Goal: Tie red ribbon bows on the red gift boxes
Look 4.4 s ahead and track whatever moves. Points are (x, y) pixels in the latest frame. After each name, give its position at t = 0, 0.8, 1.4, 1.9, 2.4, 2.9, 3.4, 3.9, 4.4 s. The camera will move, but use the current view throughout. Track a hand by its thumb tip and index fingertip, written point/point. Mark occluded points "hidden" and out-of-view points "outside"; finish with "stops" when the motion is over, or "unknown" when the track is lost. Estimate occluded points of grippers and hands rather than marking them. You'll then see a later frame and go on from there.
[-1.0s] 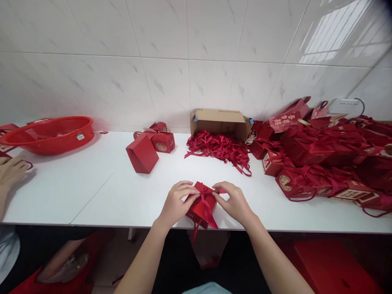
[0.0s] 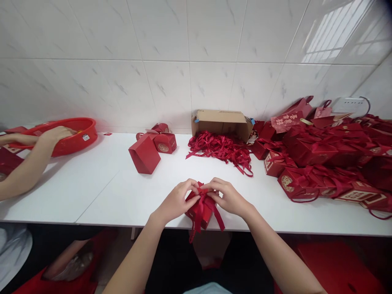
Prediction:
left hand: (198, 196)/(199, 192) (196, 196)/(198, 198) (201, 207)/(202, 209) (195, 207)/(196, 205) (199, 206)/(198, 204) (195, 195)/(198, 197) (196, 202)/(191, 201) (195, 199)/(195, 202) (197, 201)/(195, 204)
right hand: (212, 194)/(199, 191) (211, 203)/(197, 206) (214, 203)/(199, 211) (213, 202)/(197, 209) stops

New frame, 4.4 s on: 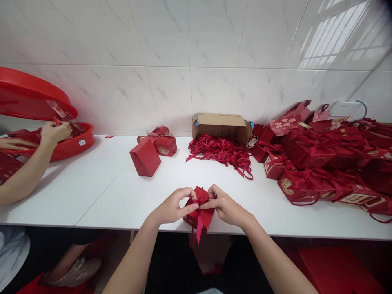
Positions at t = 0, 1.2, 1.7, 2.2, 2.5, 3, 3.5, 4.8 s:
left hand: (197, 204)/(195, 206) (198, 192)/(195, 192) (203, 199)/(203, 199) (202, 205)/(201, 199) (196, 195)/(196, 191) (204, 201)/(204, 204) (204, 203)/(203, 205) (198, 213)/(201, 205)
right hand: (213, 204)/(196, 210) (212, 196)/(203, 195) (211, 194)/(203, 195) (215, 192)/(211, 193) (215, 191)/(211, 191) (216, 194)/(212, 196) (218, 195)/(217, 197) (318, 141)/(346, 121)

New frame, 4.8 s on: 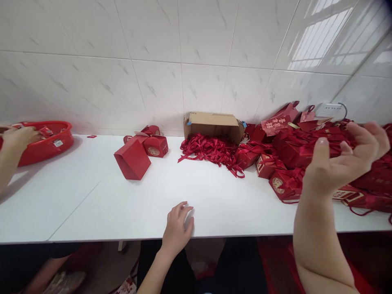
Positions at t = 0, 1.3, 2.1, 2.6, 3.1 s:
plain red tapered gift box: (132, 159) (132, 159) (132, 159) (132, 159) (175, 174)
left hand: (190, 219)/(193, 210) (195, 218)/(194, 208) (197, 215)/(191, 204) (141, 164)/(112, 160) (163, 165)/(161, 161)
right hand: (310, 144)/(336, 125) (350, 153)/(389, 146) (275, 180)/(285, 165) (227, 188)/(226, 182) (230, 189)/(229, 191)

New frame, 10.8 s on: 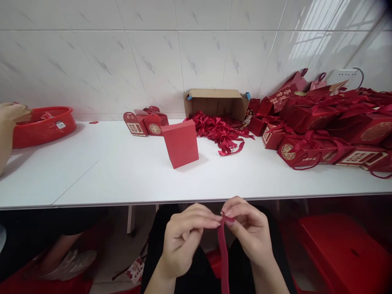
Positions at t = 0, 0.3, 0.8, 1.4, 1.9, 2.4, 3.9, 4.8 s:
plain red tapered gift box: (181, 145) (181, 145) (181, 145) (181, 145) (216, 185) (215, 189) (222, 202) (222, 206)
red leather handle strap: (223, 247) (202, 258) (201, 252) (228, 261) (201, 198) (204, 200) (207, 235) (199, 233)
left hand: (205, 224)/(221, 224) (211, 235)/(215, 234) (214, 227)/(211, 241) (179, 134)/(153, 114) (213, 176)/(211, 167) (212, 179)/(208, 173) (205, 211)/(221, 210) (204, 239)/(222, 221)
right hand: (226, 219)/(227, 220) (218, 240)/(213, 244) (218, 235)/(209, 247) (244, 243)/(246, 250) (229, 187)/(225, 187) (223, 185)/(221, 183) (227, 216)/(243, 216) (232, 225)/(247, 225)

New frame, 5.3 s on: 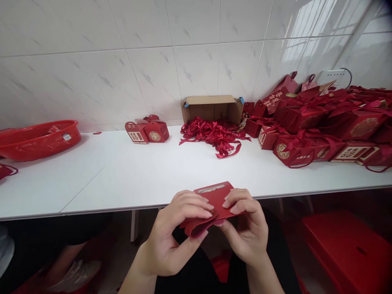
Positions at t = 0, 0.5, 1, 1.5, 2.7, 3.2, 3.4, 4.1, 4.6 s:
plain red tapered gift box: (213, 205) (213, 204) (210, 208) (209, 208) (249, 135) (243, 115) (243, 115) hidden hidden
red leather handle strap: (196, 230) (198, 233) (197, 225) (200, 225) (273, 119) hidden hidden hidden hidden
red hexagonal gift box with gold emblem: hidden hidden hidden hidden (150, 136) (150, 136) (150, 136) (166, 146) (191, 158)
loose red satin ribbon: hidden hidden hidden hidden (223, 152) (223, 152) (223, 152) (220, 156) (226, 161)
left hand: (200, 232)/(211, 219) (206, 223)/(212, 222) (206, 226)/(205, 205) (206, 222)/(205, 200) (193, 189)/(184, 173) (192, 189)/(186, 175) (172, 166)/(158, 156) (167, 155)/(155, 145) (180, 165)/(174, 153)
right hand: (219, 218)/(232, 215) (222, 218)/(232, 223) (222, 223)/(235, 232) (222, 225)/(215, 219) (265, 124)/(266, 130) (244, 130)/(243, 123) (230, 149)/(229, 142) (225, 160)/(224, 162) (224, 162)/(221, 163)

